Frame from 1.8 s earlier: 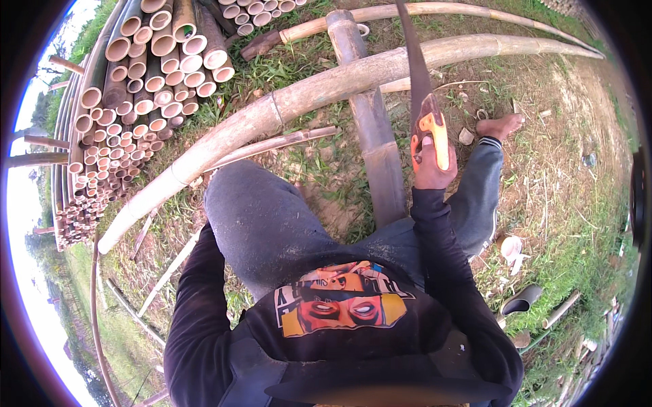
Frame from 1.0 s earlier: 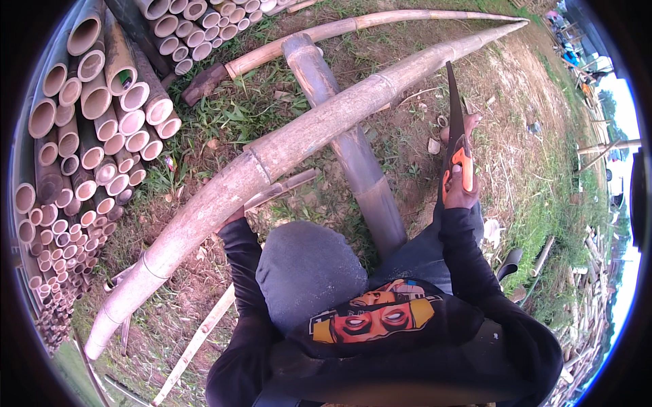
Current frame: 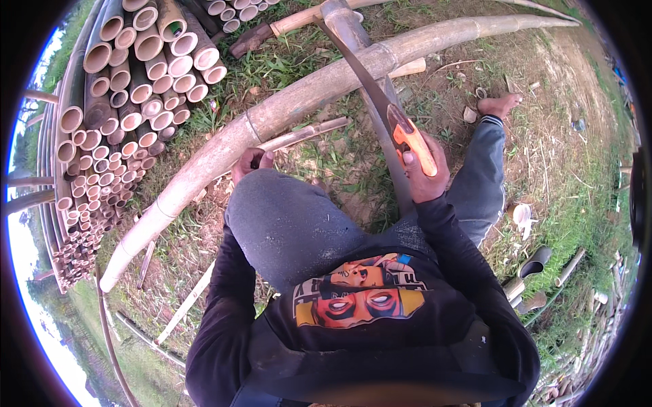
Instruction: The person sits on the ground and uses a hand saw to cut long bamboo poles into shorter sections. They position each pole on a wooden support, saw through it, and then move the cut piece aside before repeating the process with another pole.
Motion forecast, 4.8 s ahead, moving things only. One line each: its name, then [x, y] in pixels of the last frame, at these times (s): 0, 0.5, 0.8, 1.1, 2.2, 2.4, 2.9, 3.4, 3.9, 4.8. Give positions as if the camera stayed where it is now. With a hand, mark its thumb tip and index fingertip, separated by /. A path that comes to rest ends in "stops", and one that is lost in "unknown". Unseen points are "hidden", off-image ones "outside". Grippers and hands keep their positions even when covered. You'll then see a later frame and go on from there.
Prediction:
hand saw with orange handle: [387, 110] [372, 111] [370, 110] [390, 146] [399, 159] [353, 86] [384, 137] [403, 162] [392, 142] [348, 74]
left hand: [268, 154]/[260, 155] [251, 149]/[234, 113] stops
right hand: [407, 153]/[420, 135] [390, 149]/[398, 129] [388, 148]/[395, 128] [411, 182]/[418, 162] [421, 200]/[425, 176] [382, 122]/[384, 112] [409, 176]/[414, 157] [424, 207]/[429, 186] [416, 189]/[421, 170] [371, 105]/[376, 97]

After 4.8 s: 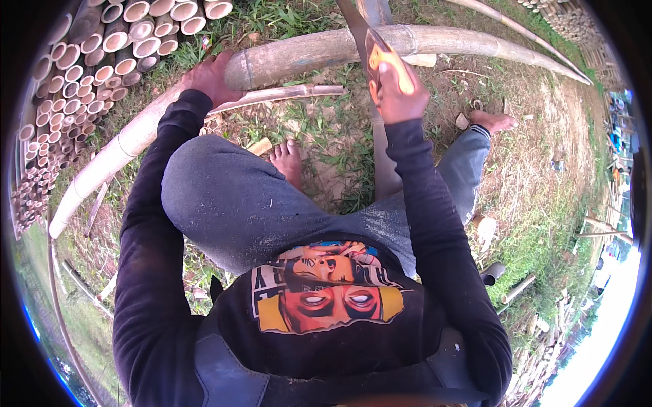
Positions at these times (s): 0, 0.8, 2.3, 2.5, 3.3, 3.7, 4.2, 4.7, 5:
hand saw with orange handle: [369, 43] [376, 69] [395, 117] [364, 35] [398, 132] [412, 145] [400, 140] [390, 112] [367, 51]
right hand: [384, 80]/[388, 74] [393, 116]/[397, 104] [415, 163]/[418, 141] [378, 57]/[379, 51] [414, 181]/[422, 160] [443, 207]/[442, 189] [417, 197]/[427, 177] [405, 162]/[414, 144] [381, 77]/[387, 66]

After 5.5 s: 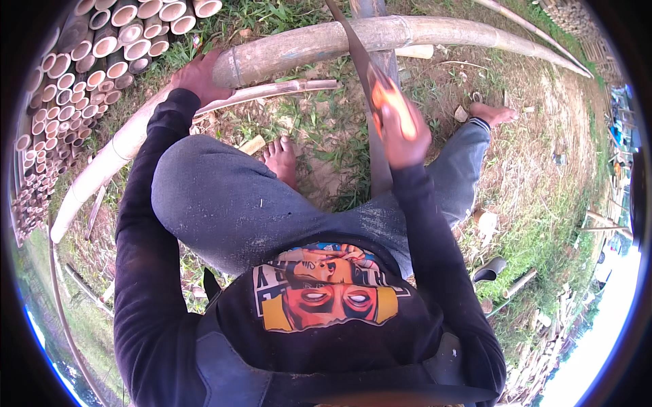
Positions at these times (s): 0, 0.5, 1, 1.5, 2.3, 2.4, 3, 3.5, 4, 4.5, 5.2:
hand saw with orange handle: [369, 73] [387, 123] [392, 135] [357, 44] [383, 85] [401, 118] [397, 127] [391, 124] [377, 94] [360, 54] [389, 122]
left hand: [226, 91]/[219, 50] [228, 90]/[220, 50] [228, 91]/[220, 50] [217, 98]/[207, 57] stops
right hand: [386, 106]/[392, 88] [404, 164]/[412, 141] [406, 178]/[416, 157] [373, 73]/[382, 64] [405, 121]/[406, 117] [429, 177]/[432, 167] [422, 190]/[427, 179] [408, 181]/[412, 176] [397, 139]/[402, 135] [373, 81]/[383, 79] [404, 174]/[409, 167]

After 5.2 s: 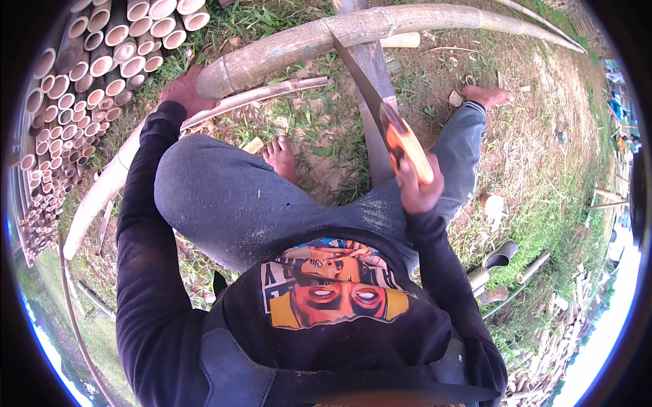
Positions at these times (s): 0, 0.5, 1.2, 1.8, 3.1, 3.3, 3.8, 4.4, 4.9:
hand saw with orange handle: [379, 110] [384, 121] [354, 70] [345, 56] [343, 48] [383, 125] [370, 98] [370, 108] [357, 78]
long thick bamboo pole: [310, 40] [310, 40] [309, 40] [308, 40] [308, 42] [310, 40] [316, 39] [327, 34] [333, 33]
right hand: [399, 159]/[404, 152] [404, 171]/[410, 165] [373, 100]/[379, 97] [362, 80]/[368, 79] [349, 72]/[362, 77] [392, 179]/[400, 170] [376, 147]/[386, 139] [376, 162]/[386, 153] [359, 119]/[370, 116]

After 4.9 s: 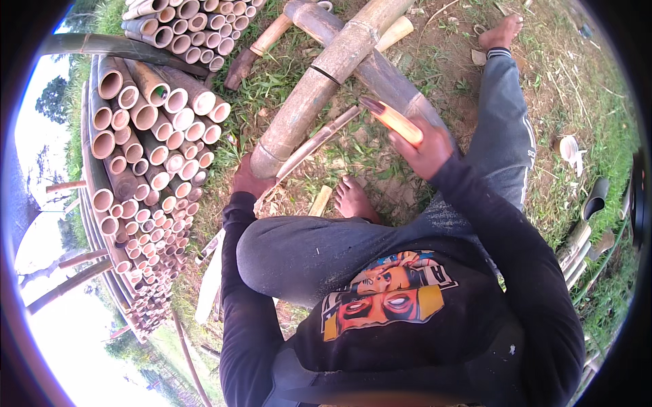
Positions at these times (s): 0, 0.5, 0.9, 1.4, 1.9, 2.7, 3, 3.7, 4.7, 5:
hand saw with orange handle: [367, 104] [341, 85] [358, 98] [384, 121] [383, 137] [375, 141] stops
long thick bamboo pole: [328, 71] [334, 62] [333, 66] [339, 59] outside stops
shorter cut bamboo section: hidden hidden hidden hidden [267, 169] [260, 214] [274, 203] [196, 145] [110, 79] [72, 203]
left hand: [276, 177]/[253, 153] [275, 176]/[252, 153] [274, 179]/[252, 155] [273, 180]/[251, 155] [279, 185]/[256, 160] [236, 272]/[248, 256] [235, 258]/[240, 236] [153, 216]/[157, 181] [109, 130]/[110, 123] [203, 345]/[111, 216]
right hand: [392, 138]/[403, 128] [356, 105]/[369, 98] [374, 119]/[385, 109] [406, 150]/[415, 142] [400, 196]/[404, 170] [385, 21]/[368, 22] [432, 1]/outside [576, 42]/[549, 22] unknown

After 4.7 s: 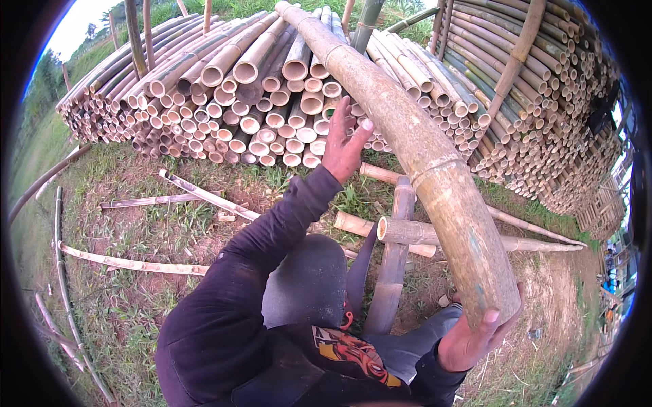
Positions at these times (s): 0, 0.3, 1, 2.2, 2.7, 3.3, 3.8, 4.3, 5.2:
long thick bamboo pole: [514, 244] [514, 244] [514, 244] [514, 244] [514, 244] [508, 239] [520, 226] [362, 209] [411, 200]
shorter cut bamboo section: [402, 127] [337, 93] [262, 61] [278, 47] [282, 40] stops
left hand: [367, 123]/[346, 101] [343, 249]/[332, 138] [231, 101]/[263, 73] [282, 75]/[267, 46] [348, 209]/[353, 197] [381, 242]/[387, 217] [345, 230]/[357, 202] [195, 214]/[174, 191] [207, 202]/[227, 193]
right hand: [499, 314]/[518, 285] [375, 204]/[416, 178] [361, 276]/[372, 263] [364, 310]/[373, 301] [385, 300]/[394, 295] [333, 299]/[335, 295] [429, 273]/[424, 271] [443, 225]/[423, 209] [334, 211]/[320, 214]

